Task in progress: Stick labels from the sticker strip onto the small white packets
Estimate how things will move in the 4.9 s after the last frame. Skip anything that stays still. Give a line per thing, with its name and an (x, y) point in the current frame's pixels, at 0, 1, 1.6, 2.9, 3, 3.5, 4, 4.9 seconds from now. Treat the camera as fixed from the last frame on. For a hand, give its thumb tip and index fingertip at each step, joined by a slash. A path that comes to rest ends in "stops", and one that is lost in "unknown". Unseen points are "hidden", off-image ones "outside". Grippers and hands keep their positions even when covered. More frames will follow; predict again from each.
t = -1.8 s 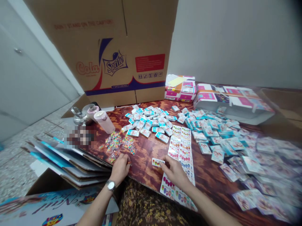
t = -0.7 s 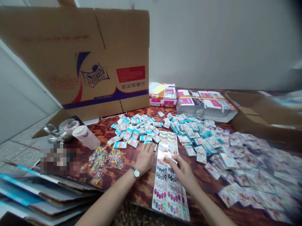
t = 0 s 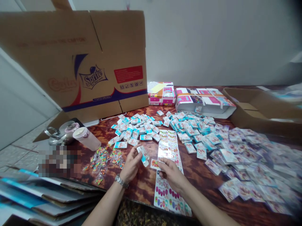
small white and blue packet: (143, 156) (150, 170) (152, 172) (151, 170) (151, 169) (155, 169) (154, 169) (147, 166)
left hand: (142, 152)/(142, 145) (144, 174)/(148, 162) (148, 176)/(152, 165) (145, 175)/(149, 163) (145, 175)/(149, 163) (148, 178)/(153, 165) (150, 178)/(153, 166) (147, 175)/(146, 159)
right hand: (156, 161)/(157, 166) (155, 168)/(157, 171) (154, 171)/(153, 172) (157, 168)/(155, 167) (157, 167)/(155, 165) (155, 169)/(153, 162) (155, 169)/(154, 168) (153, 176)/(147, 166)

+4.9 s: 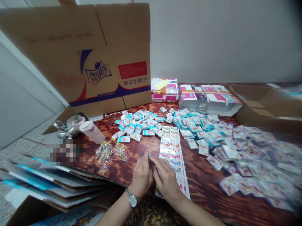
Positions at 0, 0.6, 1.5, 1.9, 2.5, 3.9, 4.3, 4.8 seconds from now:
small nail sticker piece: hidden hidden (155, 165) (157, 166) (149, 168) (151, 161) (164, 155) (165, 152)
left hand: (149, 166)/(149, 151) (155, 168)/(154, 155) (154, 158)/(154, 156) (152, 161)/(154, 158) (153, 169)/(151, 166) (148, 162)/(150, 164) (160, 139)/(160, 132) (152, 140)/(152, 137)
right hand: (156, 167)/(149, 158) (168, 148)/(169, 134) (161, 171)/(153, 172) (159, 162)/(158, 158) (155, 169)/(150, 162) (152, 163)/(153, 161) (164, 154)/(166, 156) (164, 152)/(166, 154)

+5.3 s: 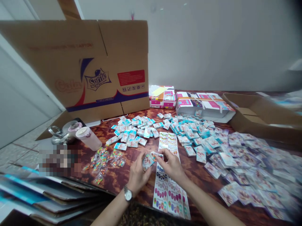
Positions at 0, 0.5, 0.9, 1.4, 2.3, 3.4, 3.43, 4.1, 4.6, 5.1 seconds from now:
small white and blue packet: (148, 161) (152, 165) (153, 168) (155, 170) (153, 171) (152, 164) (153, 163) hidden hidden hidden
small nail sticker piece: (158, 155) (158, 160) (156, 166) hidden hidden hidden hidden hidden hidden hidden
small nail sticker piece: hidden hidden hidden hidden hidden hidden hidden hidden (167, 162) (163, 169)
left hand: (149, 166)/(145, 152) (149, 172)/(153, 159) (150, 174)/(154, 161) (151, 174)/(156, 161) (151, 175)/(154, 163) (150, 168)/(150, 153) (152, 168)/(150, 152) (160, 183)/(162, 171) (167, 174)/(163, 155) (160, 169)/(162, 170)
right hand: (157, 155)/(157, 156) (156, 162)/(156, 164) (157, 168)/(154, 169) (156, 167)/(156, 167) (158, 168)/(152, 165) (154, 167)/(150, 160) (155, 163)/(151, 157) (173, 173)/(169, 154) (173, 158)/(168, 156) (172, 166)/(164, 162)

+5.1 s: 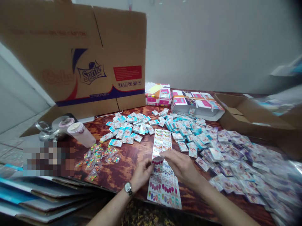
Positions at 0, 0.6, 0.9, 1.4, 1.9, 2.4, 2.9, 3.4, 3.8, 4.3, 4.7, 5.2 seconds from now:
small white and blue packet: (128, 141) (128, 141) (128, 141) (128, 141) (128, 141) (128, 141) (128, 137) (139, 149) (142, 159) (144, 163) (146, 164) (150, 162)
small nail sticker piece: (159, 163) (157, 167) (150, 165) (145, 169) (144, 167) (144, 164) (149, 161) (145, 161) (151, 158) hidden hidden hidden
tiny bag of colorful beads: hidden hidden hidden hidden (128, 157) (143, 166) (148, 162) (144, 161) hidden hidden hidden hidden
left hand: (156, 164)/(157, 164) (154, 162)/(158, 167) (151, 164)/(152, 160) (128, 163)/(129, 159) (124, 162)/(128, 157) (140, 170)/(144, 161) (132, 145)/(137, 137) (136, 143)/(135, 144) (138, 155)/(140, 158) (140, 157)/(142, 160) (144, 160)/(145, 155) (145, 168)/(150, 156)
right hand: (168, 160)/(160, 156) (158, 162)/(155, 160) (158, 171)/(150, 166) (147, 168)/(144, 169) (144, 167)/(145, 170) (145, 163)/(143, 166) (150, 158)/(150, 163) (148, 158)/(147, 162) (151, 156)/(151, 160) (151, 161)/(152, 162) (153, 162)/(153, 157) (151, 160)/(152, 157)

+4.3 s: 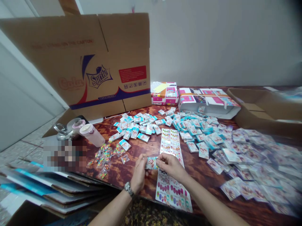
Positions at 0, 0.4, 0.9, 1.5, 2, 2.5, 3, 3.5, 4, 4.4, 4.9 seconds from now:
small white and blue packet: (151, 163) (153, 164) (157, 162) (158, 163) (158, 164) (157, 165) (154, 162) (150, 159) hidden hidden hidden
left hand: (146, 157)/(149, 161) (151, 161)/(152, 155) (152, 169)/(156, 156) (152, 169)/(156, 156) (153, 172)/(159, 162) (153, 170)/(158, 159) (153, 168)/(153, 154) (150, 166)/(149, 151) (160, 175)/(161, 162) (162, 183)/(164, 169) (167, 181)/(164, 161)
right hand: (158, 161)/(159, 163) (160, 162)/(160, 157) (158, 160)/(159, 157) (159, 162)/(158, 158) (159, 164)/(155, 161) (158, 162)/(155, 160) (158, 162)/(153, 158) (156, 167)/(150, 155) (175, 137)/(178, 125) (176, 164)/(172, 149) (177, 157)/(173, 157)

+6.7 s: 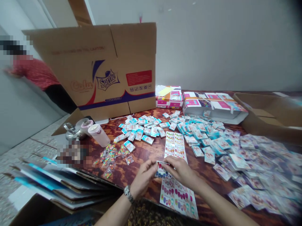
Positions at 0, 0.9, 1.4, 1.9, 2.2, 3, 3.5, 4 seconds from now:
small white and blue packet: (129, 146) (129, 146) (129, 146) (129, 146) (129, 146) (135, 144) (145, 149) (148, 149)
small nail sticker piece: (162, 169) (143, 168) (141, 162) (149, 159) (149, 159) (153, 151) (154, 145) hidden
tiny bag of colorful beads: (129, 159) (129, 159) (129, 159) (145, 163) (150, 163) (150, 153) hidden hidden
left hand: (158, 164)/(162, 162) (140, 167)/(139, 164) (128, 160)/(128, 159) (147, 157)/(142, 159) (149, 158)/(144, 159) (139, 150)/(141, 149) (139, 144)/(142, 146) (142, 143)/(145, 148)
right hand: (164, 165)/(164, 168) (145, 167)/(142, 167) (141, 162)/(141, 165) (148, 159)/(147, 159) (150, 159)/(146, 160) (152, 148)/(152, 152) (152, 144)/(151, 147) (153, 145)/(151, 147)

